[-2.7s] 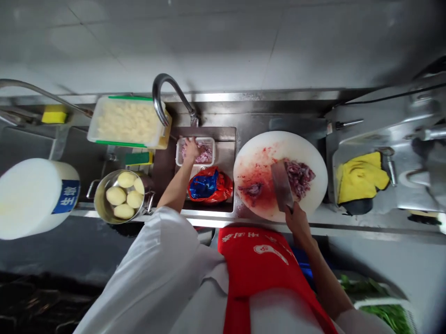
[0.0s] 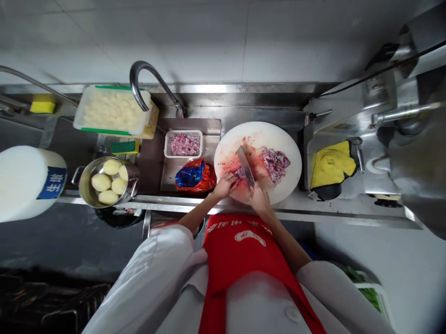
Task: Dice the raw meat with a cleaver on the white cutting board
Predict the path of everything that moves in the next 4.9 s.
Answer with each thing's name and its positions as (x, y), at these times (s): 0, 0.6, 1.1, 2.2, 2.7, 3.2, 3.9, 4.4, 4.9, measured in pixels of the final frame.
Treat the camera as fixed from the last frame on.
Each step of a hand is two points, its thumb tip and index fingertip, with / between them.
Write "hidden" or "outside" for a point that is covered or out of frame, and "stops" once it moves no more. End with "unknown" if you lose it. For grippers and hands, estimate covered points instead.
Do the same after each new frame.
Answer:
steel cleaver: (246, 167) (259, 170) (255, 149) (234, 171) (273, 165) (286, 185) (282, 180) (266, 179) (253, 169)
left hand: (238, 182)/(240, 181) (234, 184)/(239, 182) (233, 186)/(236, 184) (233, 189)/(235, 187) (240, 183)/(245, 183) (240, 184)/(248, 179) (252, 180)/(244, 173) (245, 178)/(244, 177) (240, 177)/(241, 177)
right hand: (253, 188)/(254, 186) (265, 192)/(268, 188) (260, 180)/(263, 177) (242, 190)/(245, 188) (273, 189)/(274, 188) (285, 207)/(284, 208) (283, 203)/(283, 203) (274, 199)/(275, 199) (260, 190)/(261, 190)

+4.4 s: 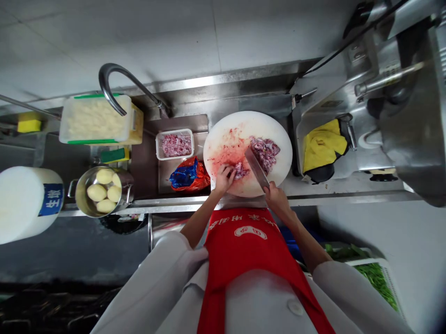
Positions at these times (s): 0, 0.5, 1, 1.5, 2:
steel cleaver: (256, 169) (242, 160) (239, 141) (243, 169) (236, 140)
left hand: (235, 171)/(235, 170) (230, 171)/(232, 171) (229, 174)/(224, 162) (240, 177)/(236, 164) (226, 177)/(218, 165)
right hand: (266, 189)/(267, 188) (251, 181)/(253, 181) (244, 174)/(248, 172) (249, 185)/(252, 183) (242, 172)/(245, 169)

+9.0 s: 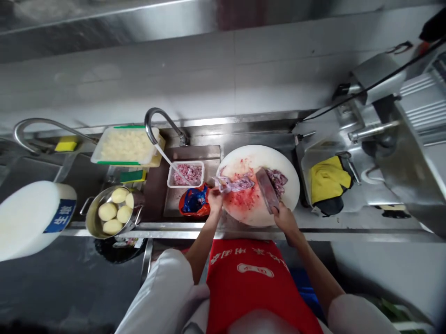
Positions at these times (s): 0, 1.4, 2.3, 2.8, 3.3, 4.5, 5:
steel cleaver: (267, 190) (267, 183) (247, 178) (247, 180) (253, 169) (252, 176) (251, 187)
long pale pink piece of raw meat: hidden (244, 202) (243, 202) (244, 200) (244, 202) (203, 218) (215, 183)
right hand: (274, 207)/(274, 207) (272, 206)/(273, 203) (257, 200)/(259, 198) (259, 202)/(260, 199) (261, 194)/(264, 192) (262, 196)/(264, 193) (260, 205)/(261, 200)

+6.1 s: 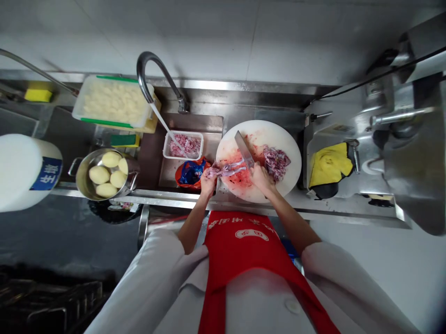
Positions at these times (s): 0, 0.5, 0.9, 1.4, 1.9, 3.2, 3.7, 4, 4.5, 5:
steel cleaver: (245, 151) (255, 161) (247, 157) (271, 163) (270, 163) (249, 150) (252, 157) (248, 156) (267, 156) (273, 158)
long pale pink piece of raw meat: (223, 171) (227, 176) (221, 172) (234, 158) (237, 170) (229, 175) (228, 164) (223, 172) (203, 170) (252, 151)
left hand: (218, 172)/(214, 172) (226, 172)/(220, 176) (222, 168)/(216, 173) (244, 153)/(236, 154) (235, 176)/(233, 170) (223, 180)/(221, 177) (226, 167)/(224, 169) (221, 178)/(220, 177) (208, 173)/(205, 172) (253, 155)/(250, 148)
right hand: (253, 171)/(254, 169) (264, 181)/(264, 179) (254, 178)/(254, 177) (276, 183)/(277, 181) (275, 183)/(275, 181) (258, 166)/(258, 164) (257, 177)/(258, 175) (253, 177)/(253, 174) (270, 175)/(271, 173) (275, 176)/(276, 174)

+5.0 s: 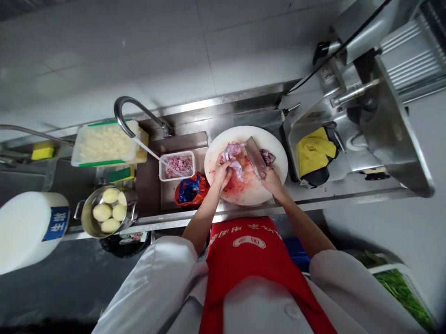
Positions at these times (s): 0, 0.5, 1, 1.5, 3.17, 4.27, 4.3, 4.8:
steel cleaver: (256, 158) (252, 159) (229, 166) (225, 165) (223, 164) (259, 173) stops
long pale pink piece of raw meat: (231, 157) (221, 178) (220, 182) (219, 183) (217, 187) (223, 190) stops
small meat offcut: hidden hidden hidden hidden hidden (239, 169) (239, 169) (221, 163)
left hand: (233, 160)/(229, 155) (220, 187)/(216, 181) (223, 191)/(217, 182) (224, 187)/(220, 180) (229, 192)/(227, 185) unknown
right hand: (262, 175)/(264, 172) (261, 177)/(261, 173) (240, 184)/(242, 181) (236, 181)/(238, 179) (236, 179)/(237, 177) (263, 191)/(264, 191) stops

